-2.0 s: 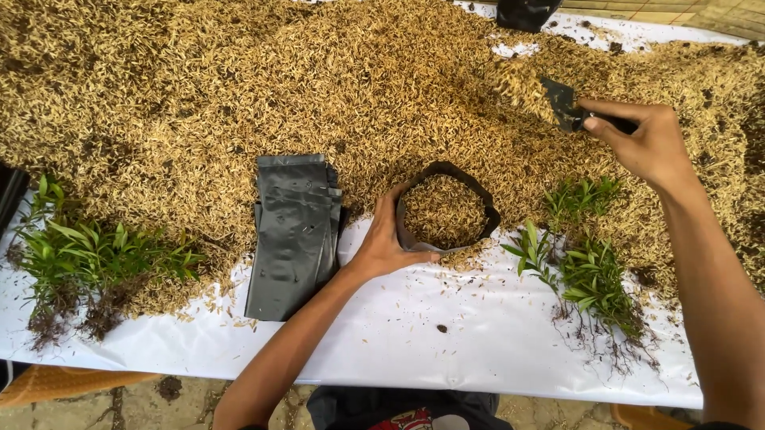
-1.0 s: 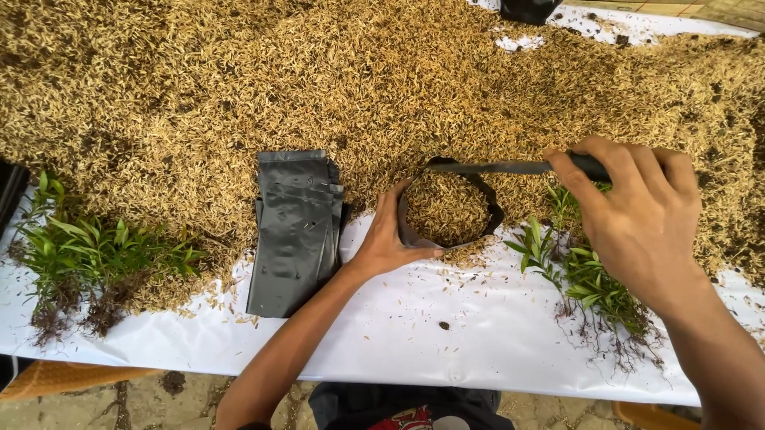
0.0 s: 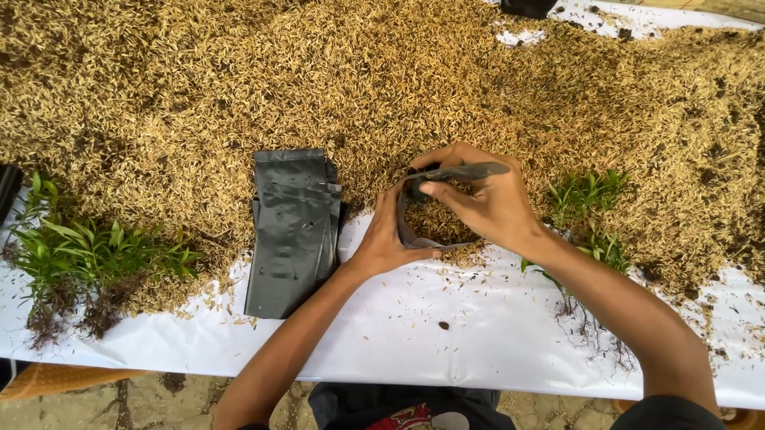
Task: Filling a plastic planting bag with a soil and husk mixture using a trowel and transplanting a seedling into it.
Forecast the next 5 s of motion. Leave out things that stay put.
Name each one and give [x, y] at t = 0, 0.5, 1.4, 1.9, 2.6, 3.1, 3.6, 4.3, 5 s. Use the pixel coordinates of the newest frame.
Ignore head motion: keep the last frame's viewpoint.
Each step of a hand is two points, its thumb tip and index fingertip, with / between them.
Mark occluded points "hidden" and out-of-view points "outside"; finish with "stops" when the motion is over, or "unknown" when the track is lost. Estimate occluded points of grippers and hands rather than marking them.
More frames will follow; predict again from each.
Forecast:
black garden trowel: [448, 174] [521, 174] [602, 59] [598, 66] [561, 67] [549, 80] [568, 84] [536, 166] [511, 201]
right hand: [428, 186]/[436, 182] [473, 185]/[486, 186] [599, 70]/[597, 67] [611, 100]/[624, 68] [574, 72]/[575, 66] [560, 85]/[560, 72] [591, 91]/[579, 75] [560, 182]/[553, 146] [532, 188]/[522, 176]

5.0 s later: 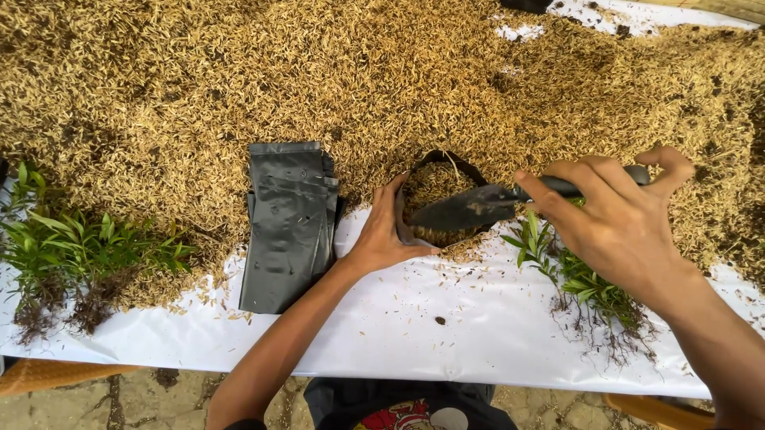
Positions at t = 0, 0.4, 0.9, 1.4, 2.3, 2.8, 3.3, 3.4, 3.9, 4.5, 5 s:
black garden trowel: [512, 197] [545, 159] [572, 72] [565, 77] [539, 112] stops
small green seedling: hidden hidden hidden hidden hidden hidden [625, 152] [637, 150] [544, 170] [572, 139] [523, 119]
left hand: [437, 253]/[407, 175] [440, 250]/[405, 174] [438, 250]/[406, 176] [438, 250]/[408, 175] [439, 251]/[406, 175] [439, 251]/[408, 176] [440, 251]/[407, 176] [439, 251]/[407, 175] [440, 250]/[407, 176] [437, 257]/[408, 173] [464, 182]/[469, 154]
right hand: [532, 185]/[523, 172] [564, 147]/[571, 133] [602, 113]/[600, 98] [615, 90]/[600, 75] [562, 126]/[563, 107] [555, 223]/[569, 242] [607, 180]/[606, 174] [614, 171]/[606, 166] [549, 193]/[552, 195] [570, 177]/[585, 154] [502, 169]/[516, 142]

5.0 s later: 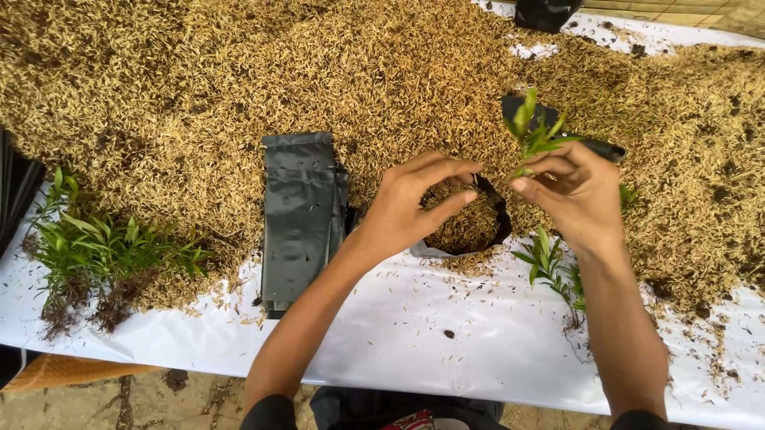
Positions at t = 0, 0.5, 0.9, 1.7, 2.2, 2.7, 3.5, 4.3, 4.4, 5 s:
black garden trowel: [553, 130] [553, 130] [553, 130] [553, 130] [553, 130] [553, 130] [552, 133] [588, 130] [568, 132] [543, 130]
small green seedling: [534, 136] [496, 157] [480, 172] [461, 199] [469, 191] [466, 201] [462, 199] [466, 206] stops
left hand: [474, 196]/[479, 169] [461, 196]/[470, 177] [443, 201]/[454, 182] [442, 221]/[449, 204] [449, 223]/[454, 205] [453, 219]/[455, 206] [454, 220]/[455, 199] [457, 223]/[460, 210] stops
right hand: [513, 184]/[527, 159] [486, 193]/[488, 180] [479, 199]/[476, 183] [470, 214]/[468, 202] [469, 218]/[470, 180] [469, 224]/[467, 170] [554, 154]/[564, 151] [618, 141]/[611, 123] [593, 146]/[588, 133] [557, 146]/[559, 124]

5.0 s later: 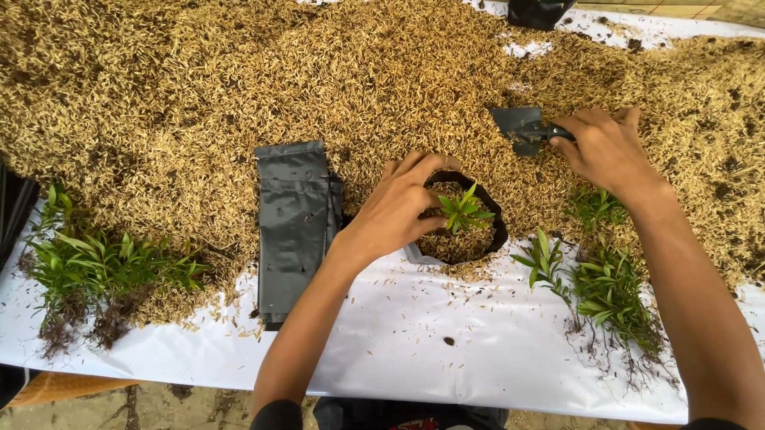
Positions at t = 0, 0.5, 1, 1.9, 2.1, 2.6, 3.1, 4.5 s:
black garden trowel: [538, 131] [537, 134] [524, 139] [560, 168] [575, 160] [576, 196] [585, 124] [575, 221]
right hand: [553, 147]/[555, 124] [540, 154]/[549, 128] [522, 150]/[531, 129] [557, 178]/[569, 144] [573, 146]/[605, 121] [578, 195]/[585, 162] [601, 132]/[626, 127] [592, 233]/[589, 198]

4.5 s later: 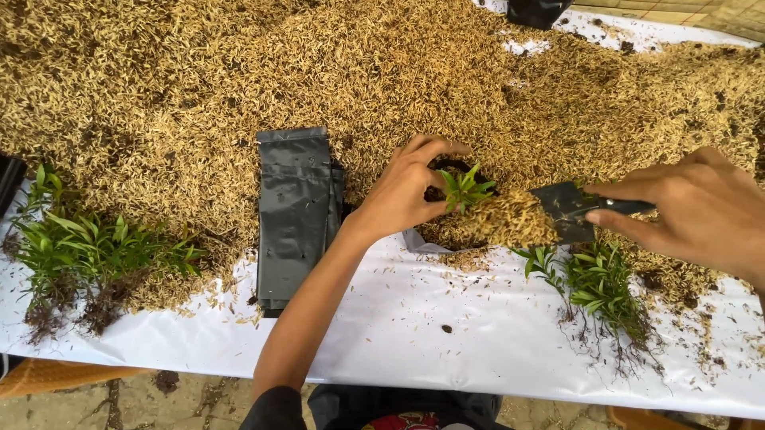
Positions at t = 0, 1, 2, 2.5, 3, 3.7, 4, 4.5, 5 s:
black garden trowel: [576, 209] [566, 190] [579, 236] [518, 281] [569, 213] [555, 163] [537, 162] [559, 143] [529, 138]
small green seedling: [464, 191] [460, 196] [461, 188] [461, 189] [465, 198] [457, 197] [457, 197] [439, 190] [430, 188]
left hand: [458, 210]/[453, 207] [458, 217]/[456, 205] [451, 216]/[455, 194] [447, 211]/[451, 196] [450, 217]/[461, 200] [424, 202]/[438, 175] [415, 182]/[428, 186] [415, 193]/[428, 188] [412, 208]/[416, 194]
right hand: [592, 221]/[588, 188] [563, 181]/[587, 149] [526, 235]/[537, 210] [502, 266]/[498, 270] [523, 215]/[534, 185] [518, 169]/[526, 151] [489, 167]/[494, 154] [512, 157]/[527, 135] [492, 160]/[510, 128]

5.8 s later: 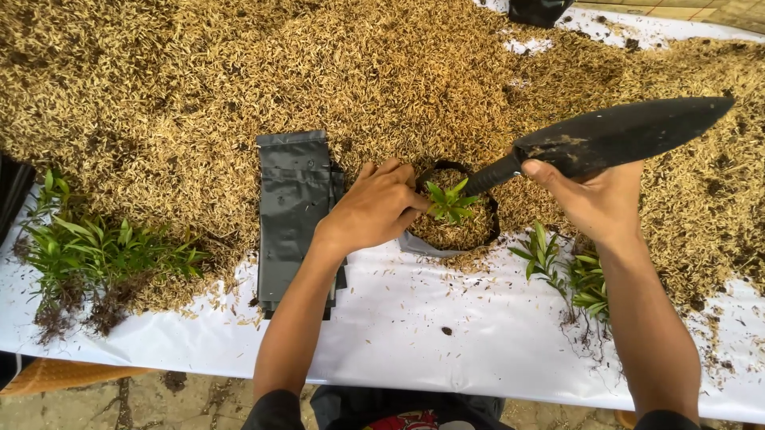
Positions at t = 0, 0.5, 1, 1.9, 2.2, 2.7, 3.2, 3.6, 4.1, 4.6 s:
black garden trowel: [580, 146] [555, 246] [472, 325] [581, 168] [578, 150] [540, 141] [593, 131] [589, 211] [529, 266] [549, 237]
small green seedling: [448, 202] [466, 207] [464, 217] [452, 220] [465, 224] [457, 229] [451, 208] [461, 215] [455, 202] [452, 200]
left hand: [418, 213]/[435, 208] [451, 223]/[457, 206] [441, 219]/[451, 208] [442, 232]/[450, 214] [446, 229]/[451, 215] [435, 220]/[446, 215] [446, 223]/[444, 208] [449, 228]/[448, 212] [438, 223]/[437, 203] [431, 219]/[429, 207]
right hand: [531, 165]/[554, 146] [522, 247]/[527, 231] [463, 277]/[460, 287] [535, 177]/[553, 167] [531, 162]/[552, 144] [486, 160]/[524, 117] [540, 152]/[570, 122] [538, 226]/[545, 199] [491, 257]/[497, 246] [501, 239]/[509, 231]

